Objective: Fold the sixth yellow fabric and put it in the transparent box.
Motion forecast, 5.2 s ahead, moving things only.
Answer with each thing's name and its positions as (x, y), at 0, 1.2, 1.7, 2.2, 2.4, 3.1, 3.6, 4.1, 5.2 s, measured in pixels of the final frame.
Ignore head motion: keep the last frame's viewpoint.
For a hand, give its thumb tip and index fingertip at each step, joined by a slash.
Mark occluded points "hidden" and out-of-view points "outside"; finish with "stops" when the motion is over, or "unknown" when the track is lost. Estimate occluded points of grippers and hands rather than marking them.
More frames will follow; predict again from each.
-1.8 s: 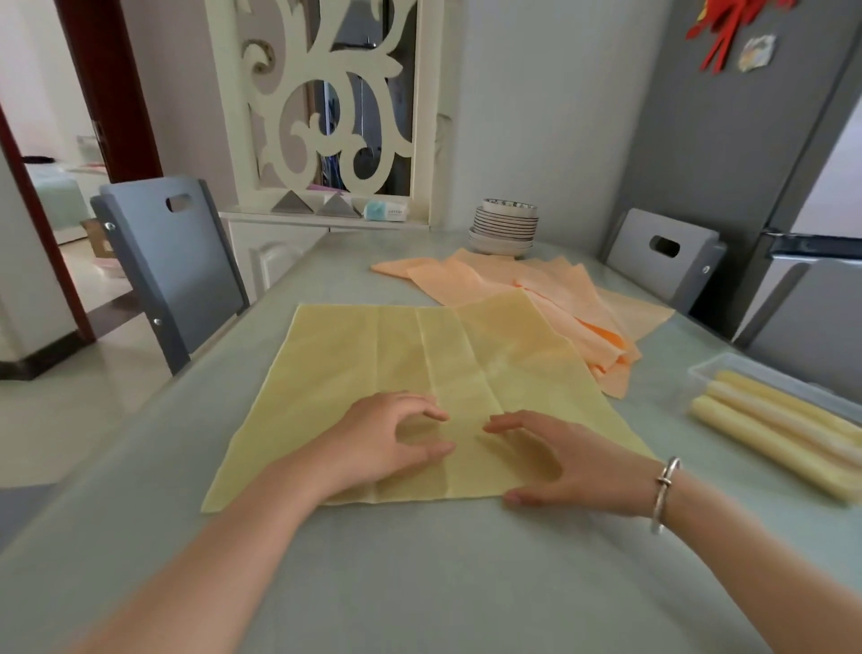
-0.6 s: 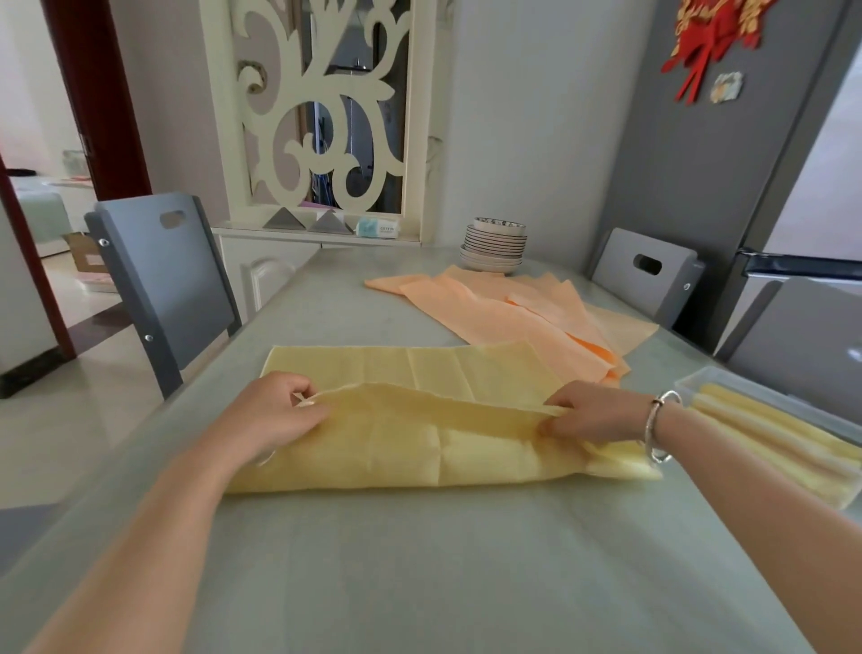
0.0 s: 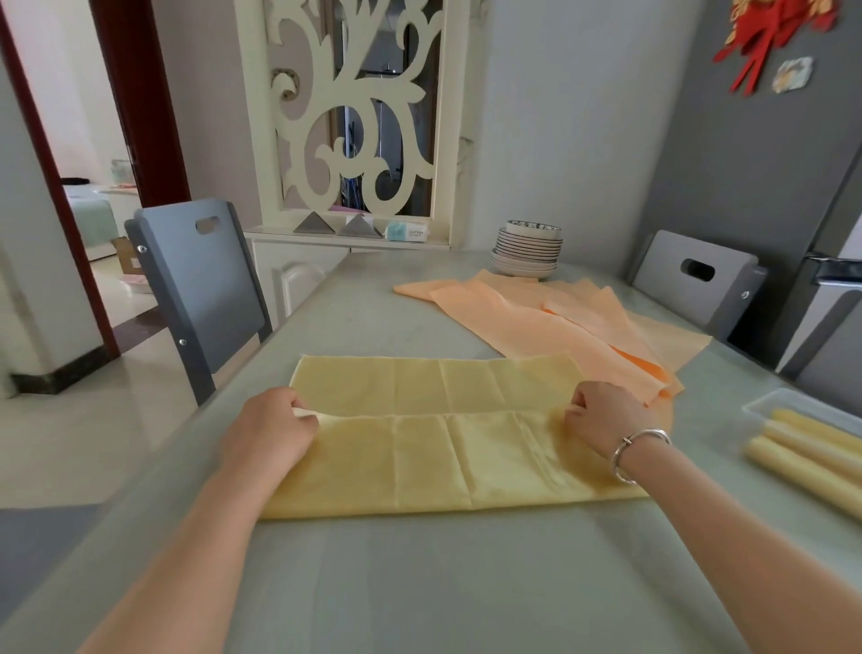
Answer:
yellow fabric: (439, 423) (451, 428) (447, 426) (441, 423) (438, 424) (457, 450) (463, 455) (464, 462) (458, 457)
left hand: (304, 413)/(305, 416) (424, 437)/(412, 403) (410, 412)/(402, 385) (361, 402)/(350, 378) (358, 394)/(348, 365) (436, 478)/(423, 426) (363, 461)/(383, 461) (323, 485)/(343, 487) (479, 517)/(483, 510)
right hand: (577, 406)/(578, 412) (522, 403)/(520, 393) (519, 411)/(516, 400) (468, 369)/(467, 349) (471, 367)/(472, 360) (540, 450)/(543, 441) (593, 459)/(584, 447) (621, 492)/(608, 492) (621, 468)/(638, 471)

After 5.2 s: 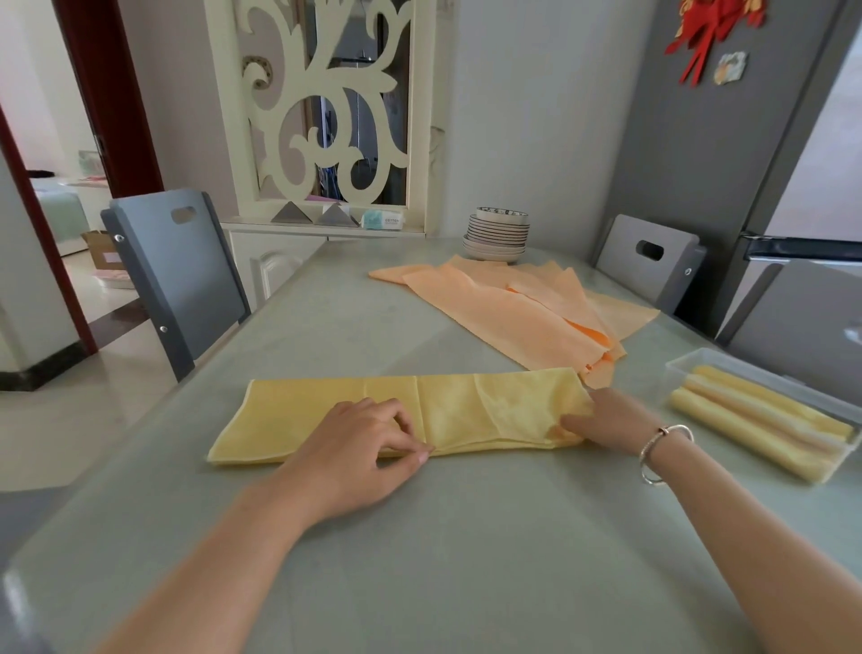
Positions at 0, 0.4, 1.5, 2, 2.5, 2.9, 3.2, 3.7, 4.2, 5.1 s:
yellow fabric: (418, 410) (399, 409) (337, 436) (458, 382) stops
left hand: (428, 448)/(436, 450) (338, 351)/(362, 368) (248, 389)/(246, 366) (417, 400)/(422, 394) (446, 418)/(459, 418) (417, 419)/(426, 414) (418, 404)/(415, 410) (422, 397)/(411, 389) (423, 411)/(429, 400) (414, 395)/(404, 393)
right hand: (560, 417)/(575, 419) (443, 312)/(449, 314) (385, 403)/(415, 405) (499, 389)/(520, 410) (493, 429)/(478, 413) (506, 417)/(499, 415) (507, 407)/(507, 413) (499, 403)/(506, 389) (504, 417)/(494, 406) (502, 397)/(510, 393)

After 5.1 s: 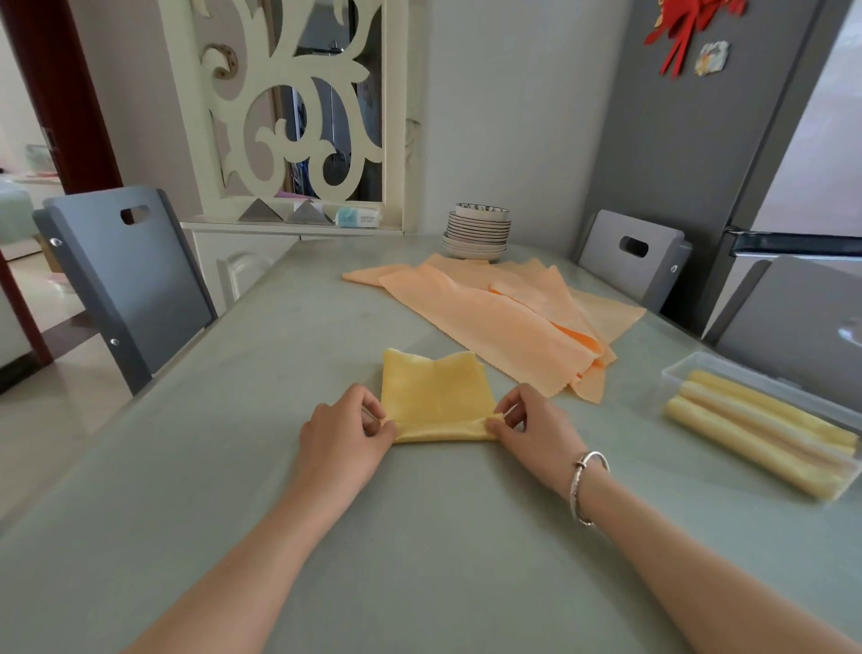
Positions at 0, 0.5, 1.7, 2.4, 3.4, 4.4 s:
yellow fabric: (436, 399) (438, 399) (434, 410) (435, 406) (436, 414) (443, 425)
left hand: (391, 419)/(379, 417) (387, 436)/(396, 438) (390, 424)/(375, 413) (390, 426)/(396, 418) (399, 436)/(401, 420) (401, 443)/(404, 429)
right hand: (489, 416)/(498, 411) (506, 454)/(489, 442) (486, 418)/(492, 407) (498, 429)/(482, 419) (493, 436)/(476, 414) (496, 443)/(475, 423)

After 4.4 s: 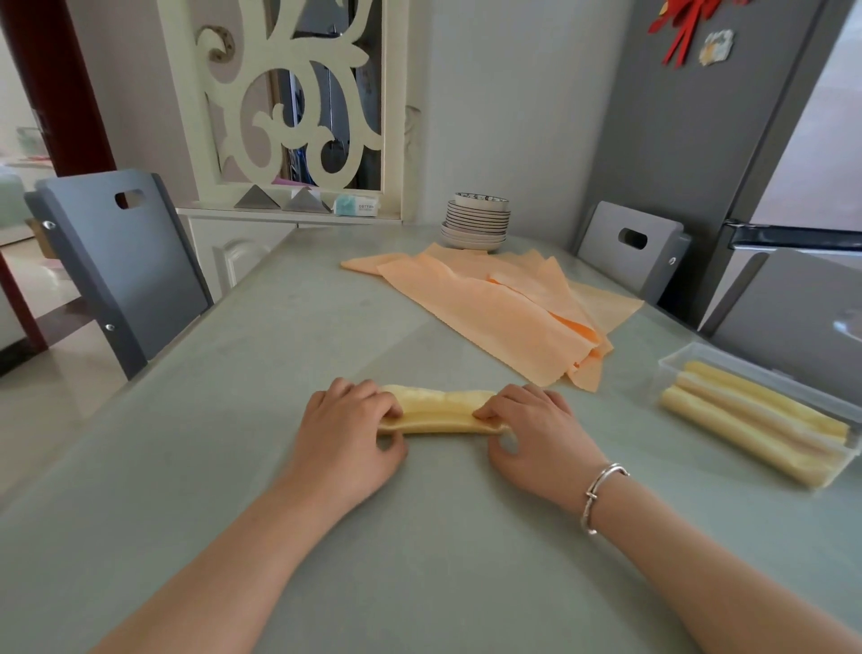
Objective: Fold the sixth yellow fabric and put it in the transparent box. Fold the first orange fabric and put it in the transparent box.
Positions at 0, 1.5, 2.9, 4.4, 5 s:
yellow fabric: (440, 411) (593, 379) (762, 402) hidden hidden
orange fabric: (496, 310) (496, 310) (496, 310) (477, 311) (465, 381)
left hand: (399, 428)/(402, 414) (524, 360)/(535, 356) (752, 387)/(698, 404) (351, 360)/(367, 344) (393, 370)/(384, 377)
right hand: (493, 429)/(473, 409) (646, 399)/(631, 383) (809, 454)/(796, 448) (424, 370)/(434, 346) (538, 413)/(527, 409)

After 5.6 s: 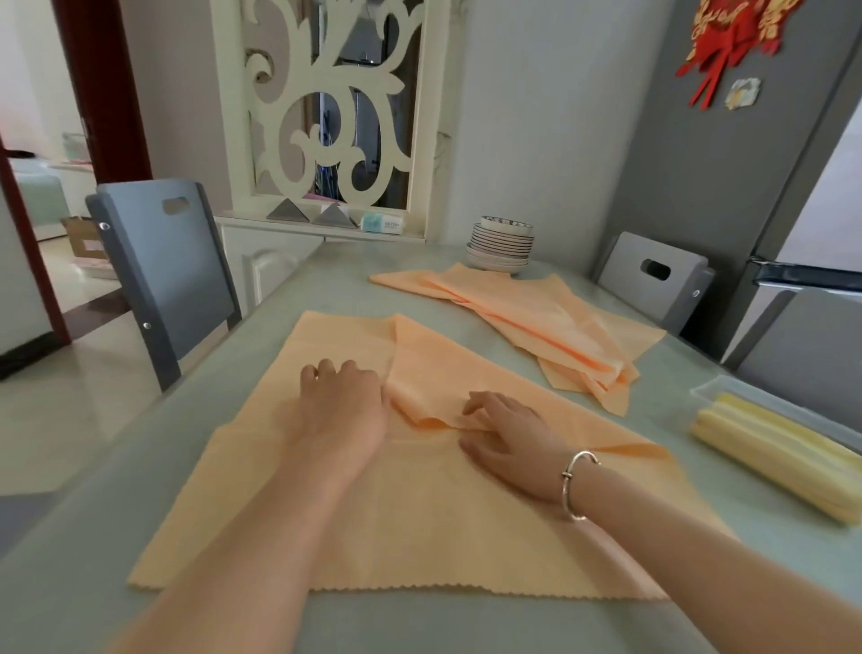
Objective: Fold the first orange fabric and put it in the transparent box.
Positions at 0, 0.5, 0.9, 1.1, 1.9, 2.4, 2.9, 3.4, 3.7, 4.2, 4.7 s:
orange fabric: (431, 438) (428, 413) (446, 411) (449, 407) (468, 416) (462, 442) (449, 419) (451, 420) (450, 416) (449, 408) (453, 420)
left hand: (382, 377)/(368, 387) (377, 387)/(368, 365) (377, 389)/(368, 367) (378, 384)/(380, 366) (379, 492)/(398, 488) (342, 431)/(323, 445) (364, 397)/(353, 396) (361, 394)/(347, 396) (360, 391)/(349, 394) (446, 438)/(427, 403) (415, 439)/(388, 397)
right hand: (464, 434)/(460, 410) (516, 329)/(526, 300) (480, 395)/(481, 370) (472, 437)/(472, 402) (584, 471)/(589, 483) (585, 424)/(583, 434) (542, 401)/(550, 397) (539, 402)/(548, 396) (537, 400)/(546, 395) (452, 458)/(456, 419) (584, 464)/(587, 427)

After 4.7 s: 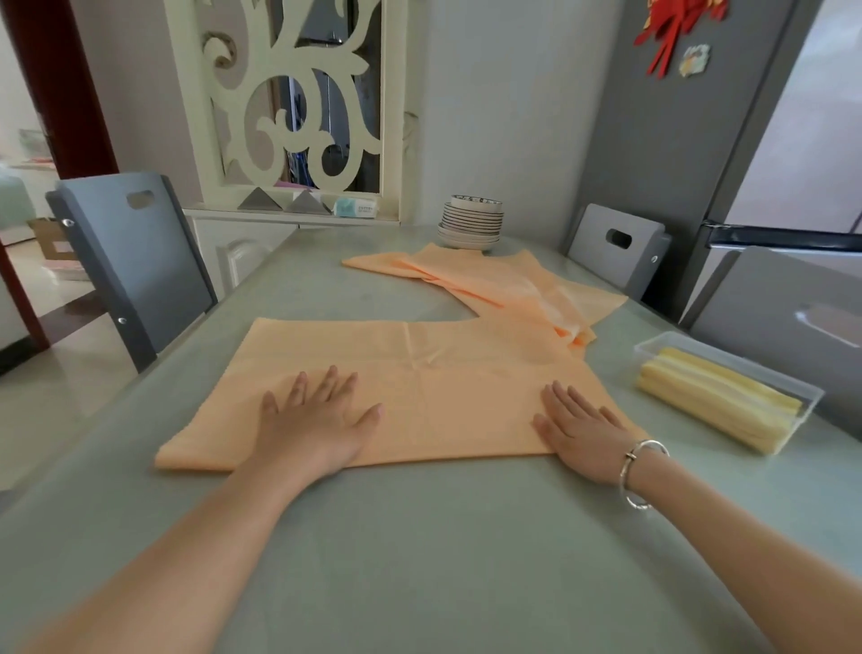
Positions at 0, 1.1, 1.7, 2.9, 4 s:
orange fabric: (415, 384) (405, 383) (408, 390) (416, 408) (421, 414)
left hand: (378, 403)/(355, 368) (329, 368)/(308, 346) (314, 375)/(336, 312) (362, 436)/(381, 429) (434, 443)/(421, 405)
right hand: (536, 417)/(542, 385) (409, 332)/(431, 315) (459, 364)/(462, 355) (573, 425)/(566, 423) (592, 409)/(630, 414)

